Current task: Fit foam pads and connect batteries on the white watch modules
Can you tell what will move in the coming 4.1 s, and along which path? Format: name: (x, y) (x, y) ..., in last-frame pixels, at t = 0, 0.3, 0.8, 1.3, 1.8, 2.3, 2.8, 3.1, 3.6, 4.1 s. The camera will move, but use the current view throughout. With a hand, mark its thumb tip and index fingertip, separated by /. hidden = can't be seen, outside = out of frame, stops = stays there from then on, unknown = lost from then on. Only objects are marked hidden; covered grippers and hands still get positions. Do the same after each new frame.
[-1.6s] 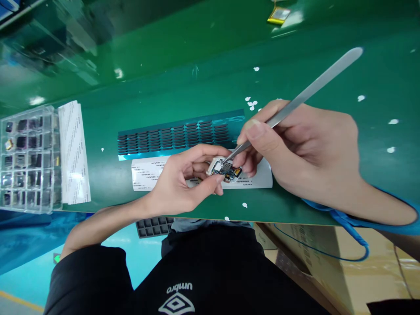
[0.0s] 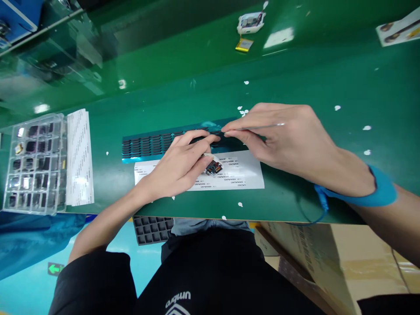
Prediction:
metal tweezers: (253, 128) (288, 103) (276, 107) (289, 154) (249, 189) (256, 190) (254, 192) (254, 193) (278, 183) (269, 180)
white watch module with battery: (211, 164) (209, 165) (170, 115) (188, 130) (188, 140) (190, 145) (191, 147) (191, 146) (196, 140) (193, 140)
thin black foam strip: (215, 132) (230, 103) (227, 106) (214, 114) (195, 151) (196, 157) (196, 158) (196, 158) hidden hidden
left hand: (213, 157)/(217, 156) (213, 158)/(216, 157) (166, 104)/(175, 118) (192, 129)/(184, 135) (198, 143)/(174, 147) (203, 150)/(178, 152) (202, 153)/(180, 153) (203, 152)/(180, 153) (208, 143)/(194, 134) (209, 142)/(191, 137)
right hand: (229, 132)/(223, 138) (242, 115)/(233, 114) (243, 113)/(234, 109) (251, 147)/(229, 127) (220, 168)/(205, 177) (224, 173)/(205, 172) (223, 171)/(207, 172) (221, 174)/(209, 172) (228, 164)/(212, 161) (229, 163)/(204, 154)

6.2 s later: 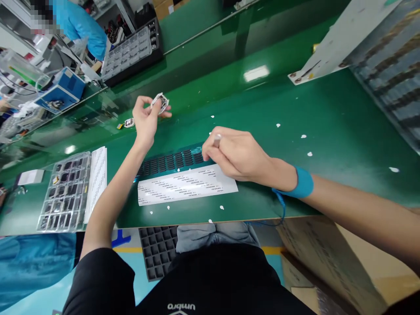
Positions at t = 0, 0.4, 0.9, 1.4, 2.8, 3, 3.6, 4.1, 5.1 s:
metal tweezers: hidden (207, 148) (205, 171) (210, 167) (223, 138) (207, 170) (207, 181) (206, 184) (202, 159)
white watch module with battery: (160, 103) (183, 162) (182, 167) (181, 167) (185, 167) (184, 167) (186, 167) (186, 167) (190, 172)
left hand: (167, 97)/(155, 104) (192, 159)/(193, 154) (188, 163)/(196, 160) (189, 164)/(193, 161) (193, 165)/(197, 162) (192, 165)/(193, 161) (195, 165)/(191, 160) (194, 164)/(190, 161) (197, 172)/(188, 171)

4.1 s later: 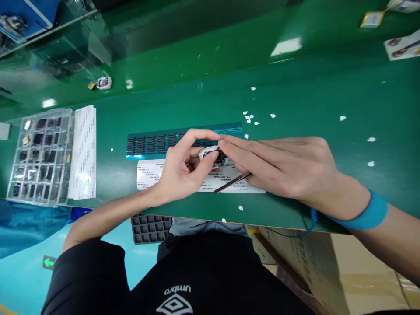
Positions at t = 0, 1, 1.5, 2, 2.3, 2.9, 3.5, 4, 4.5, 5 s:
metal tweezers: (234, 181) (239, 147) (244, 147) (262, 128) (275, 115) (260, 138) (259, 142) (300, 87) (282, 115) (276, 116)
white watch module with battery: (213, 156) (218, 164) (218, 164) (226, 179) (233, 185) (229, 180) (228, 179) (220, 163) (229, 168) (231, 168)
small white adhesive pad: hidden hidden hidden hidden hidden (244, 177) (245, 181) (247, 143) (226, 165) (225, 164)
left hand: (225, 153)/(218, 147) (227, 164)/(215, 162) (227, 168)/(222, 159) (237, 179)/(234, 177) (236, 186)/(242, 180) (233, 179)/(235, 173) (232, 176)/(235, 174) (237, 160)/(227, 156) (232, 179)/(241, 158) (232, 180)/(247, 159)
right hand: (238, 159)/(215, 153) (221, 154)/(235, 167) (220, 156)/(237, 167) unknown

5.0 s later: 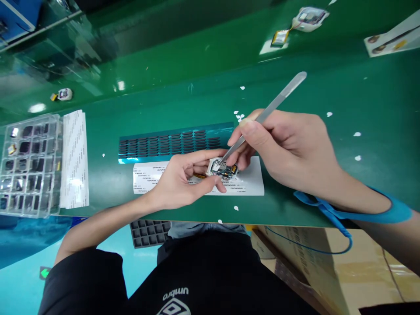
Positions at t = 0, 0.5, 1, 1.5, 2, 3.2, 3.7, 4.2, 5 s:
metal tweezers: (262, 117) (262, 116) (263, 120) (264, 128) (249, 127) (250, 134) (262, 130) (260, 133) (264, 138)
white watch module with battery: (223, 170) (222, 169) (222, 171) (221, 176) (228, 188) (213, 159) (215, 158) (214, 159) (191, 135)
thin black foam strip: hidden hidden hidden hidden hidden (208, 135) (211, 126) stops
left hand: (225, 181)/(238, 160) (225, 180)/(233, 157) (223, 178)/(233, 162) (221, 174)/(232, 170) (230, 185)/(234, 186) (203, 156)/(213, 155) (204, 157)/(214, 156) (206, 156)/(216, 156) (178, 141)/(188, 135)
right hand: (235, 124)/(230, 147) (234, 125)/(231, 147) (233, 130)/(232, 152) (232, 137)/(233, 160) (224, 134)/(229, 149) (223, 134)/(213, 138) (227, 130)/(218, 131) (227, 130)/(215, 133) (230, 131)/(219, 131)

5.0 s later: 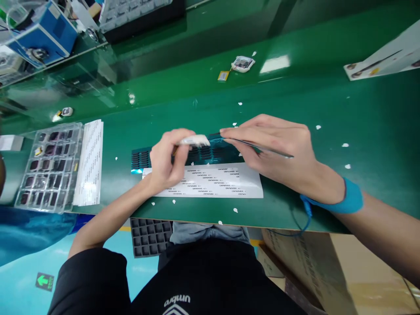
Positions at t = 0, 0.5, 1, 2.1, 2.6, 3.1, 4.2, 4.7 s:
metal tweezers: (257, 145) (258, 145) (270, 168) (251, 185) (249, 177) (252, 182) hidden hidden
white watch module with battery: (196, 141) (182, 130) (185, 132) (195, 145) (192, 141) (190, 141) (141, 153) (94, 139)
thin black foam strip: (214, 135) (212, 135) (212, 135) (200, 156) hidden hidden hidden hidden
left hand: (185, 145)/(193, 141) (180, 124)/(183, 129) (193, 137)/(179, 139) (204, 152)/(181, 155) (199, 145)/(193, 134) (200, 145)/(194, 134) (202, 136)/(192, 117) (144, 114)/(143, 113)
right hand: (229, 139)/(219, 139) (230, 138)/(219, 139) (238, 147)/(215, 143) (225, 162)/(205, 164) (225, 159)/(203, 156) (225, 160)/(203, 156) unknown

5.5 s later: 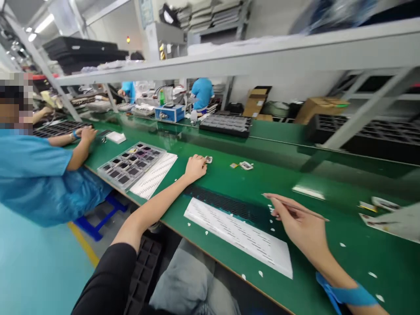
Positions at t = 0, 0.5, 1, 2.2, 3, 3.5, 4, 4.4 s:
metal tweezers: (297, 207) (284, 219) (271, 225) (269, 241) (273, 238) (270, 230) (275, 230) (276, 226)
white watch module with battery: (246, 165) (246, 165) (239, 165) (256, 212) (252, 210) (250, 203) (251, 209) (252, 208)
left hand: (210, 169)/(207, 164) (243, 167)/(242, 160) (240, 169)/(237, 163) (254, 215)/(267, 209) (251, 215)/(258, 211) (251, 205)/(248, 202) (255, 211)/(248, 207) (254, 212)/(248, 208)
right hand: (270, 198)/(261, 196) (268, 207)/(255, 198) (263, 213)/(249, 206) (254, 224)/(256, 224) (254, 217)/(257, 217) (257, 214)/(256, 211) (269, 214)/(262, 215) (275, 211)/(266, 213)

